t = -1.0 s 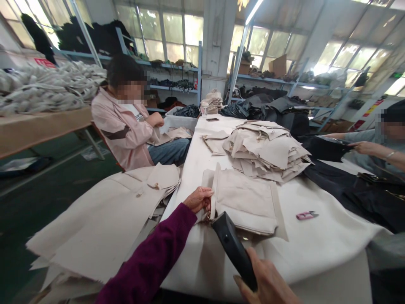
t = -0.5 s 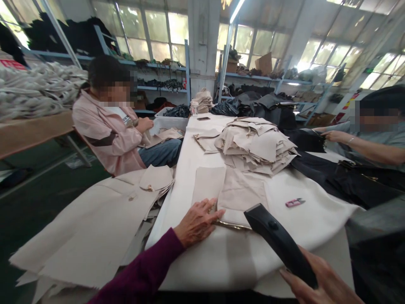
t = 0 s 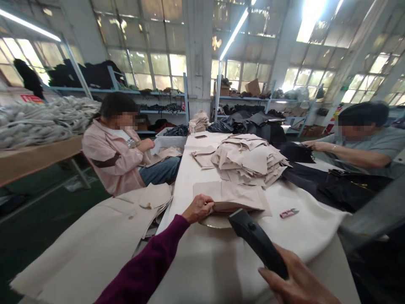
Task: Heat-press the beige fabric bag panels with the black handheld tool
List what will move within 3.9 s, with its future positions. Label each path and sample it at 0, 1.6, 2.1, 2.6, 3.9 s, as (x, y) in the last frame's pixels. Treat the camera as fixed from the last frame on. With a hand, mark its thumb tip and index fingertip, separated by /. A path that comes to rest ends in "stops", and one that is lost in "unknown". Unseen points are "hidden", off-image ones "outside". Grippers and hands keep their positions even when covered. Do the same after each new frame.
black handheld tool: (258, 241) hidden hidden (253, 209) (237, 197)
beige zippered fabric bag panel: (233, 201) (179, 183) stops
beige zippered fabric bag panel: hidden (247, 154) (250, 184) (246, 224) (235, 226)
left hand: (215, 203)/(214, 211) (235, 158)/(233, 161) (248, 195)/(247, 199) (220, 207)/(220, 205) (221, 210)/(224, 194)

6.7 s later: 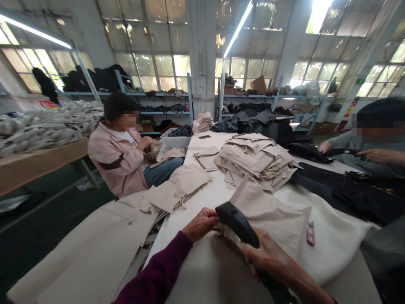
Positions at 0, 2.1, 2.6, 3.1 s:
black handheld tool: (239, 225) hidden (298, 259) (296, 270)
beige zippered fabric bag panel: (269, 220) (282, 239) (272, 236) (277, 235)
left hand: (223, 218)/(226, 221) (252, 240)/(241, 240) (259, 257)/(246, 253) (251, 251)/(242, 252)

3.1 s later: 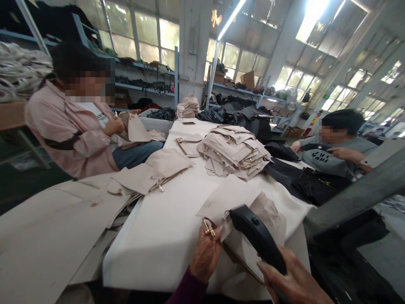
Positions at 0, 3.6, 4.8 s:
black handheld tool: (258, 236) (247, 227) hidden
beige zippered fabric bag panel: (247, 211) (236, 241) (226, 193)
left hand: (223, 225)/(215, 227) (217, 207)/(212, 217) (226, 202)/(228, 201)
right hand: (257, 267)/(264, 275) (247, 249)/(248, 252) unknown

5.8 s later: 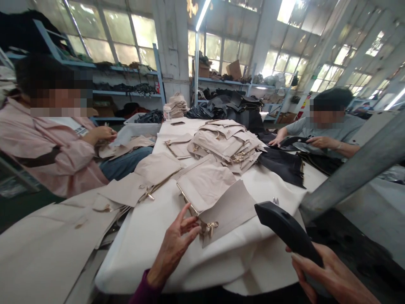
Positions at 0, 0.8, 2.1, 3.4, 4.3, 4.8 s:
black handheld tool: (290, 234) (272, 222) (257, 198) (247, 220) (255, 231) (245, 235)
left hand: (198, 224)/(190, 204) (213, 211)/(213, 207) (206, 214)/(205, 200) (213, 228)/(207, 201) stops
right hand: (287, 252)/(303, 276) (267, 227)/(276, 239) (251, 201)/(258, 214) (245, 237)/(253, 247) (256, 248)/(267, 264) (247, 251)/(255, 262)

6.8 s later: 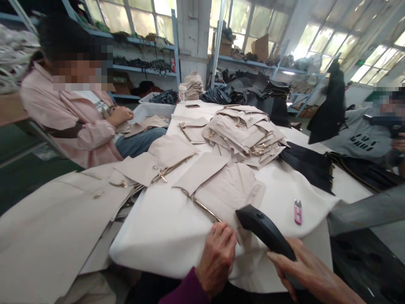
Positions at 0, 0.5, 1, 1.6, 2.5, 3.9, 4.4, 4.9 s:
black handheld tool: (266, 231) (235, 205) (231, 204) (244, 212) (209, 190) hidden hidden (318, 296)
beige zippered fabric bag panel: (223, 191) (225, 184) (223, 183) (229, 186) (218, 180) (226, 184) (230, 193) (249, 216)
left hand: (231, 239)/(238, 233) (190, 185)/(194, 190) (191, 190)/(196, 189) (203, 179)/(195, 186) (191, 181)/(187, 185) (194, 185)/(194, 188) (205, 183)/(207, 195) (235, 230)/(234, 255)
right hand: (266, 253)/(277, 265) (234, 225)/(244, 233) (227, 224)/(239, 233) (239, 228)/(251, 240) (206, 204)/(214, 212) unknown

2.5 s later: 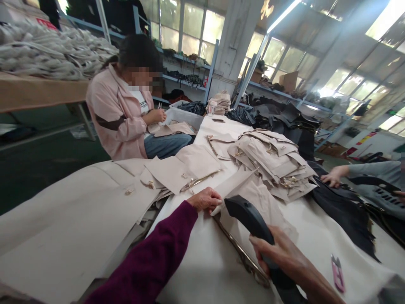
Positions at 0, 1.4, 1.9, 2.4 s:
black handheld tool: (252, 222) hidden hidden outside
beige zippered fabric bag panel: (256, 211) (266, 219) (285, 237) (317, 279)
left hand: (226, 203)/(219, 206) (230, 209)/(230, 213) (256, 216)/(254, 231) (300, 292)/outside

